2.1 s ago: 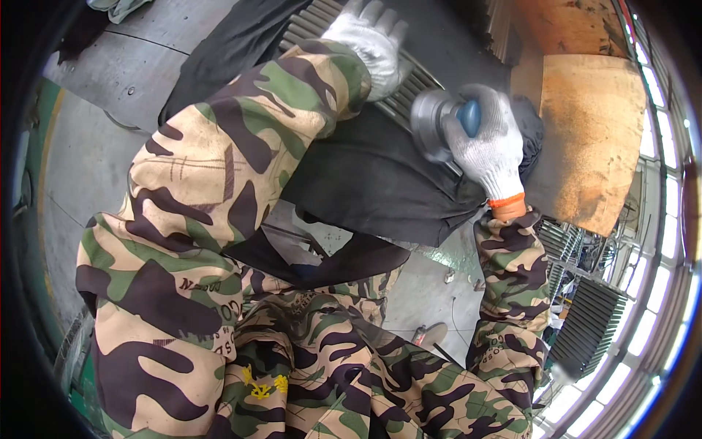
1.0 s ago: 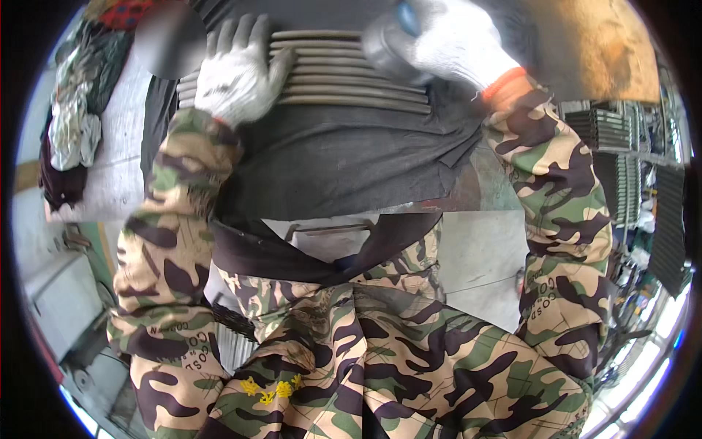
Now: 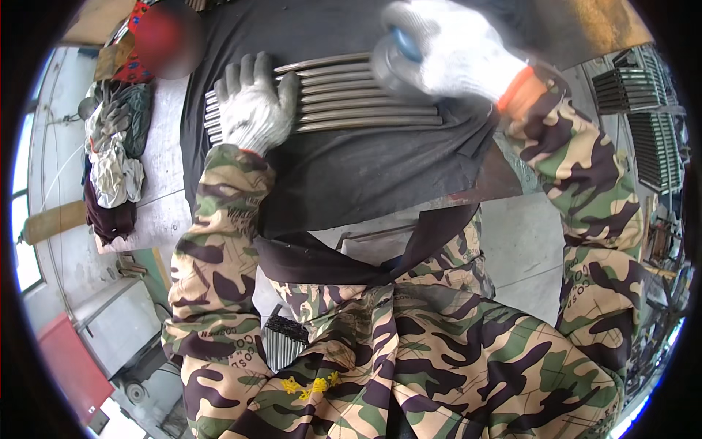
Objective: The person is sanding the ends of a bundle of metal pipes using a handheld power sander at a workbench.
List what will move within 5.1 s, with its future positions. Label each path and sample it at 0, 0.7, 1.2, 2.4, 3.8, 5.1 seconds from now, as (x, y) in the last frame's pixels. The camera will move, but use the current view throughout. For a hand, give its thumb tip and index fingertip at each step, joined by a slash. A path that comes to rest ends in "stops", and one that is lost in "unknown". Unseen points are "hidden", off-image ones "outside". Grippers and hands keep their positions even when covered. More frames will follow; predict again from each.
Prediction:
blue and gray handheld power sander: (404, 58) (414, 59) (412, 58) (392, 63) (389, 42) (438, 57)
bundle of metal pipes: (319, 97) (342, 88) (336, 79) (331, 73) (345, 74) (348, 79)
left hand: (308, 70)/(285, 45) (336, 121)/(306, 51) (331, 113)/(290, 49) (320, 62)/(288, 40) (314, 61)/(290, 38) (305, 70)/(282, 45)
right hand: (418, 48)/(427, 27) (408, 56)/(402, 28) (406, 46)/(399, 21) (381, 51)/(376, 23) (378, 25)/(387, 8) (437, 43)/(440, 25)

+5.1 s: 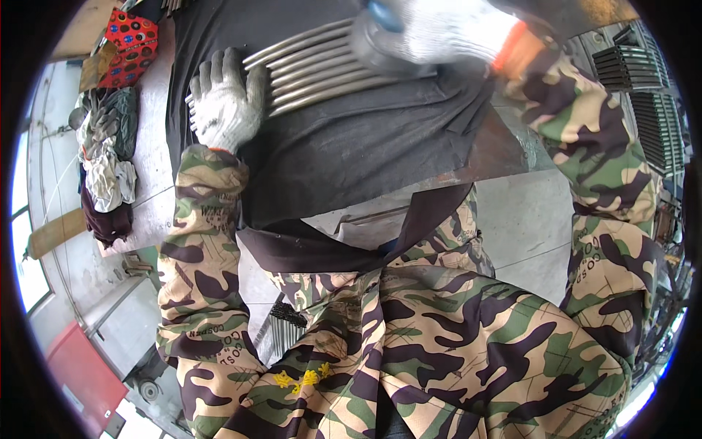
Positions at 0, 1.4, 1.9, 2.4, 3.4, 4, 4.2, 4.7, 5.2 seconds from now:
blue and gray handheld power sander: (383, 33) (343, 48) (372, 15) (362, 24) (323, 31) (325, 30) (314, 24) (313, 41) (314, 10)
bundle of metal pipes: (304, 71) (300, 71) (302, 71) (294, 65) (286, 65) (291, 62) (292, 66) (290, 74) (300, 62)
left hand: (259, 70)/(234, 50) (273, 53)/(244, 43) (313, 102)/(261, 45) (272, 84)/(234, 58) (256, 67)/(218, 49) (260, 64)/(218, 53) (258, 67)/(222, 53) (262, 75)/(226, 58) (263, 67)/(226, 50)
right hand: (379, 20)/(381, 1) (333, 42)/(324, 16) (359, 12)/outside (356, 19)/outside (304, 26)/outside (303, 28)/(298, 3) (297, 22)/outside (291, 34)/(290, 4) (295, 12)/outside

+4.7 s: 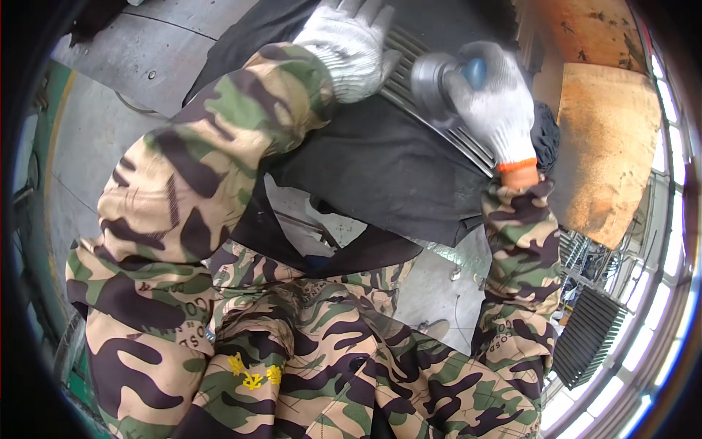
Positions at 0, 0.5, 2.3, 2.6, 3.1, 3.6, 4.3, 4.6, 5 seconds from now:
blue and gray handheld power sander: (452, 83) (471, 68) (451, 92) (453, 82) (453, 91) (458, 77) (449, 69) (455, 65) (467, 89)
left hand: (388, 50)/(381, 3) (395, 47)/(390, 0) (397, 39)/(394, 3) (393, 30)/(397, 7) (397, 48)/(402, 16) (396, 50)/(399, 8) (388, 45)/(391, 7) (388, 49)/(393, 16) (380, 33)/(384, 0)
right hand: (454, 66)/(471, 49) (467, 56)/(485, 41) (455, 82)/(466, 68) (455, 69)/(469, 56) (455, 79)/(467, 63) (459, 64)/(471, 51) (451, 54)/(468, 41) (463, 53)/(477, 44) (485, 72)/(491, 66)

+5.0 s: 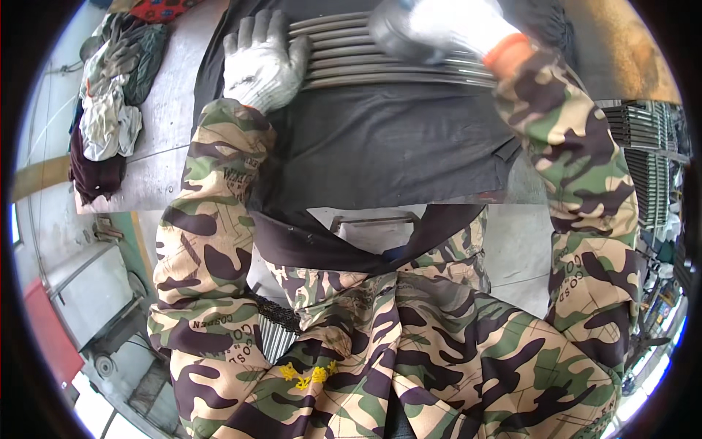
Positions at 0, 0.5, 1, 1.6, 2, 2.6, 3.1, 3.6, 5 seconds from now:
blue and gray handheld power sander: (404, 24) (424, 34) (439, 28) (461, 40) (432, 30) (397, 33) (363, 30) (523, 23) (543, 61)
bundle of metal pipes: (351, 49) (335, 45) (356, 50) (363, 43) (373, 42) (362, 43) (334, 51) (349, 49) (329, 50)
left hand: (302, 40)/(283, 14) (270, 37)/(268, 21) (314, 84)/(287, 16) (317, 32)/(293, 3) (333, 23)/outside (332, 17)/(314, 6) (308, 42)/(287, 15) (383, 95)/(365, 13) (438, 45)/outside
right hand: outside (425, 18)/(429, 1) (438, 13)/outside (463, 31)/(465, 10) (429, 15)/outside (388, 21)/(392, 4) (370, 18)/(367, 5) (526, 14)/outside (542, 49)/(552, 30)

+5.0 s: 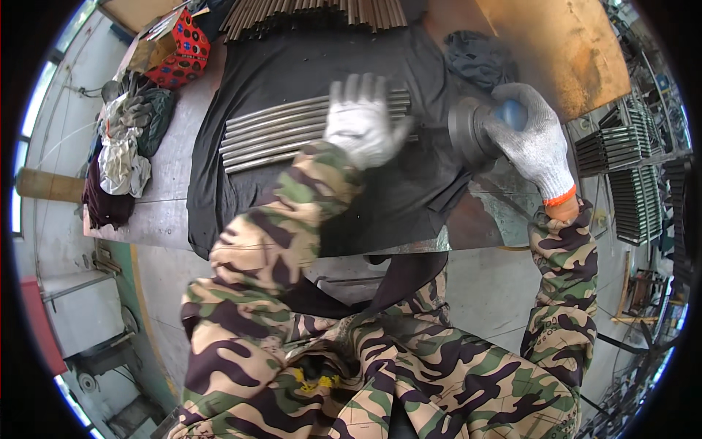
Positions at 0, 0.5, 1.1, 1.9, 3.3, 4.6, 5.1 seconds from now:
blue and gray handheld power sander: (489, 126) (418, 109) (425, 110) (434, 106) (371, 119) (335, 109) (331, 108)
bundle of metal pipes: (315, 130) (322, 120) (323, 122) (331, 126) (337, 116) (326, 122) (324, 132)
left hand: (405, 121)/(376, 77) (345, 112)/(318, 80) (350, 113)/(318, 75) (347, 118)/(317, 81) (312, 102)/(286, 77) (295, 112)/(277, 80) (293, 128)/(282, 93)
right hand: (487, 116)/(499, 95) (413, 97)/(418, 81) (416, 102)/(420, 80) (430, 99)/(433, 79) (364, 112)/(366, 92) (323, 92)/(332, 77) (325, 83)/(331, 73)

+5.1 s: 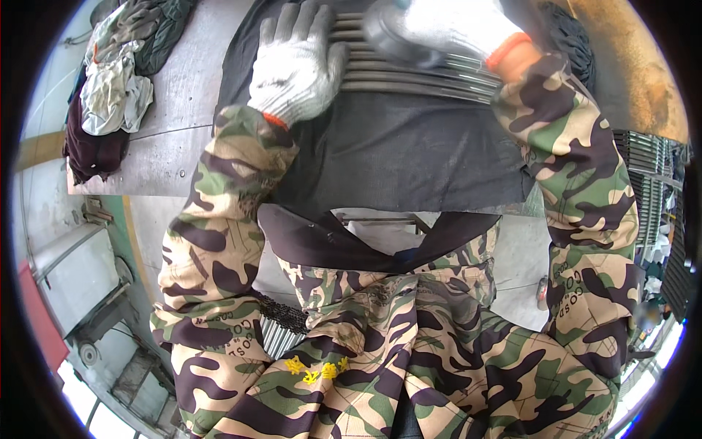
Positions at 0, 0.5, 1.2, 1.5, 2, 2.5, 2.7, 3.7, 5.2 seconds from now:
blue and gray handheld power sander: (397, 24) (410, 32) (396, 44) (404, 44) (396, 27) (397, 23) (414, 24) (398, 37) (468, 29)
bundle of metal pipes: (374, 54) (382, 39) (368, 48) (375, 55) (370, 60) (374, 52) (387, 64) (369, 47) (383, 72)
left hand: (337, 44)/(328, 5) (347, 10)/outside (338, 30)/outside (347, 45)/(328, 6) (344, 52)/(335, 15) (343, 32)/outside (358, 51)/(347, 11) (337, 25)/outside (320, 77)/(302, 36)
right hand: outside (410, 5)/outside (388, 24)/(403, 11) (397, 26)/(410, 13) (391, 7)/outside (395, 0)/outside outside (395, 15)/(403, 4) (469, 18)/(468, 2)

